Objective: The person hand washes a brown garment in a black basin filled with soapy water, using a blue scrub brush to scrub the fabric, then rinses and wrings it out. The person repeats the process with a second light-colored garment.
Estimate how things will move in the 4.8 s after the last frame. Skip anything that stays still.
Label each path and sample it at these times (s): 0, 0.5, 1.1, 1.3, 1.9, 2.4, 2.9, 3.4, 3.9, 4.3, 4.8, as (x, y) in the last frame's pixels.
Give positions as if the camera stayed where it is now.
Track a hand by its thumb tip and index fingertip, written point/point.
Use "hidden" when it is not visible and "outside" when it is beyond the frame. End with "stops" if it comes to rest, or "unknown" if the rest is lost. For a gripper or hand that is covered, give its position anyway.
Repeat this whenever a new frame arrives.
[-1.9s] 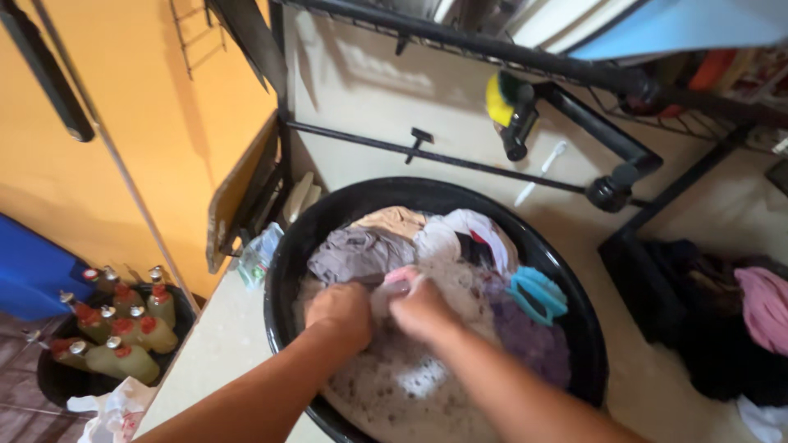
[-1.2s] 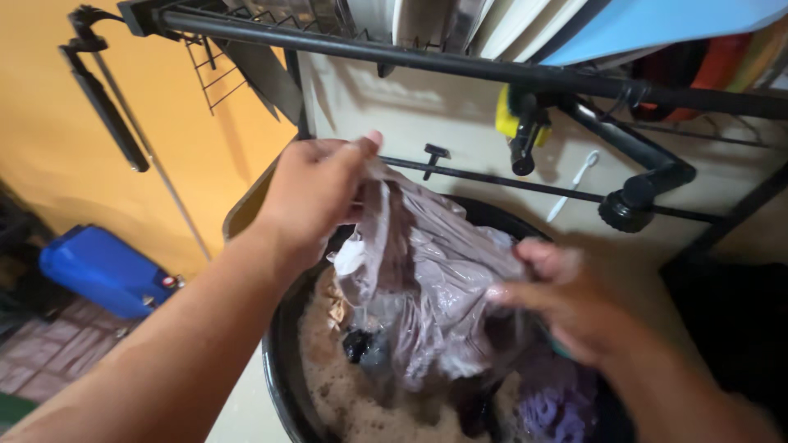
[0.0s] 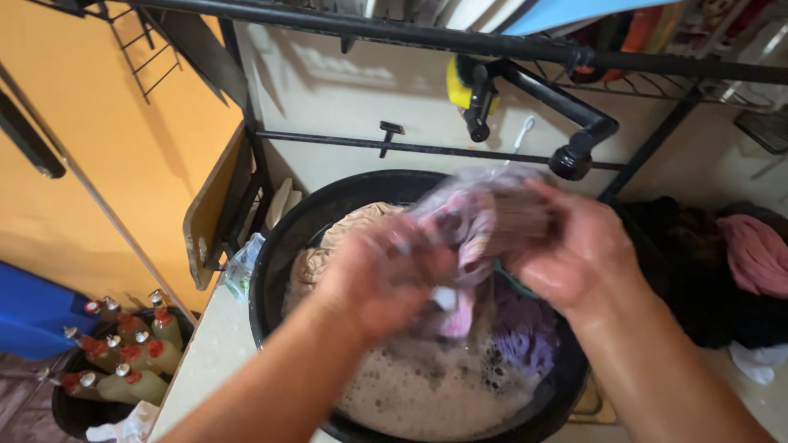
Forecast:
gray-brown garment with pink trim: (468, 246) (437, 282) (438, 262) (449, 254) (448, 231) (423, 301) (421, 291) (420, 292) (403, 302) (411, 295) (393, 316)
blue scrub brush: (539, 256) (539, 256) hidden hidden hidden (519, 268) (510, 260) (499, 212) (415, 219) (480, 241) (382, 250)
left hand: (402, 215)/(415, 224) (393, 257)/(412, 258) (405, 235)/(417, 243) (406, 190)/(423, 208) (368, 172)/(361, 112) (342, 276)/(343, 278) (344, 247)/(347, 242) (341, 239)/(354, 234) (330, 259)/(333, 258) (311, 244)/(315, 243) (324, 277)/(308, 260)
right hand: (530, 188)/(507, 182) (449, 215)/(446, 212) (479, 217)/(465, 219) (502, 241)/(518, 221) (576, 185)/(568, 177) (526, 265)/(526, 249) (515, 265)/(521, 247) (508, 233)/(514, 231) (412, 232)/(430, 213) (455, 255)/(470, 227) (396, 267)/(412, 226)

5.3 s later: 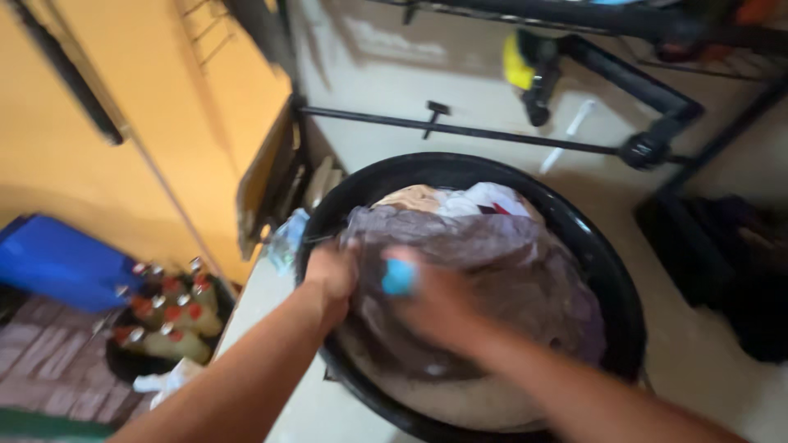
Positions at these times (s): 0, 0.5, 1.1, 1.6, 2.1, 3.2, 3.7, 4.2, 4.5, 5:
gray-brown garment with pink trim: (462, 277) (430, 286) (463, 278) (447, 282) (438, 284) (432, 290) (428, 289) (426, 300) (429, 292) (435, 293)
blue scrub brush: (396, 277) (489, 275) (551, 239) (541, 243) (536, 248) (486, 232) (470, 225) (424, 223) (495, 226) (534, 234)
left hand: (358, 237)/(356, 235) (338, 243)/(342, 250) (378, 194)/(395, 207) (368, 238)/(383, 238) (361, 245)/(372, 244) (360, 223)/(372, 227) (354, 224)/(368, 227) (355, 232)/(367, 237) (340, 231)/(354, 237) (345, 233)/(362, 238)
right hand: (451, 278)/(453, 235) (471, 293)/(476, 248) (540, 234)/(532, 232) (529, 252)/(552, 248) (512, 262)/(538, 253) (499, 218)/(497, 200) (454, 232)/(453, 210) (436, 230)/(438, 211) (454, 232)/(452, 211) (526, 238)/(531, 215)

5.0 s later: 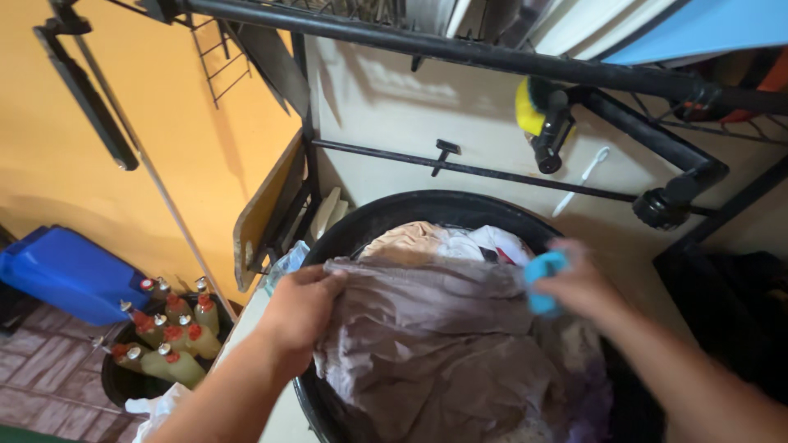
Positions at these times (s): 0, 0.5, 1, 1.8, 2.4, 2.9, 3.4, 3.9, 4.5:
gray-brown garment with pink trim: (433, 345) (436, 318) (452, 324) (439, 316) (413, 320) (444, 292) (488, 271) (444, 326) (440, 327)
blue scrub brush: (544, 282) (558, 288) (626, 292) (362, 285) (442, 263) (506, 302) (527, 334) (581, 298) (541, 301)
left hand: (344, 275)/(362, 279) (341, 260)/(381, 252) (358, 294)/(371, 283) (335, 249)/(357, 253) (347, 226)/(360, 228) (415, 163)/(437, 170) (547, 143)/(587, 83) (389, 265)/(375, 231) (377, 294)/(359, 283)
right hand: (535, 285)/(541, 261) (574, 288)/(553, 274) (646, 293)/(624, 279) (384, 285)/(398, 239) (432, 259)/(452, 231) (497, 303)/(497, 301) (544, 328)/(510, 310) (583, 294)/(584, 287) (526, 281)/(522, 290)

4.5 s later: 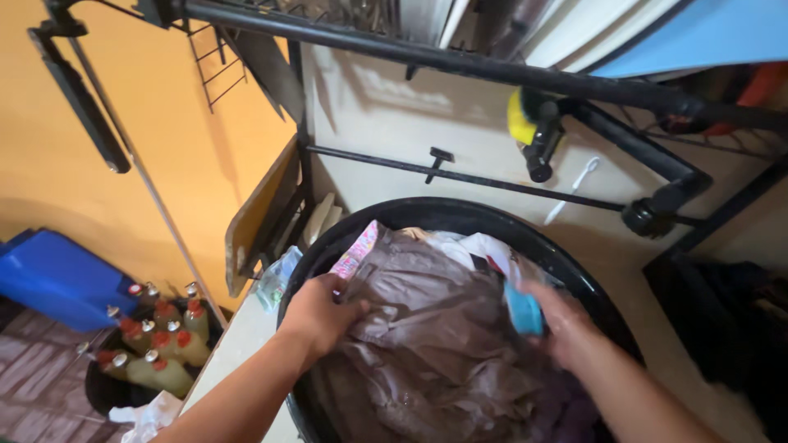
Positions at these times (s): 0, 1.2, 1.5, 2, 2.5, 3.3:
gray-brown garment with pink trim: (425, 338) (372, 308) (407, 344) (398, 282) (437, 353) (392, 337)
blue scrub brush: (523, 306) (448, 317) (532, 333) (505, 321) (668, 299) (432, 288)
left hand: (360, 309)/(343, 298) (318, 216)/(332, 228) (357, 250)/(382, 274) (348, 208)/(428, 208) (380, 279)/(391, 289) (340, 333)/(348, 326)
right hand: (508, 287)/(505, 297) (427, 332)/(449, 282) (519, 329)/(510, 324) (537, 317)/(478, 293) (677, 297)/(667, 280) (451, 292)/(444, 277)

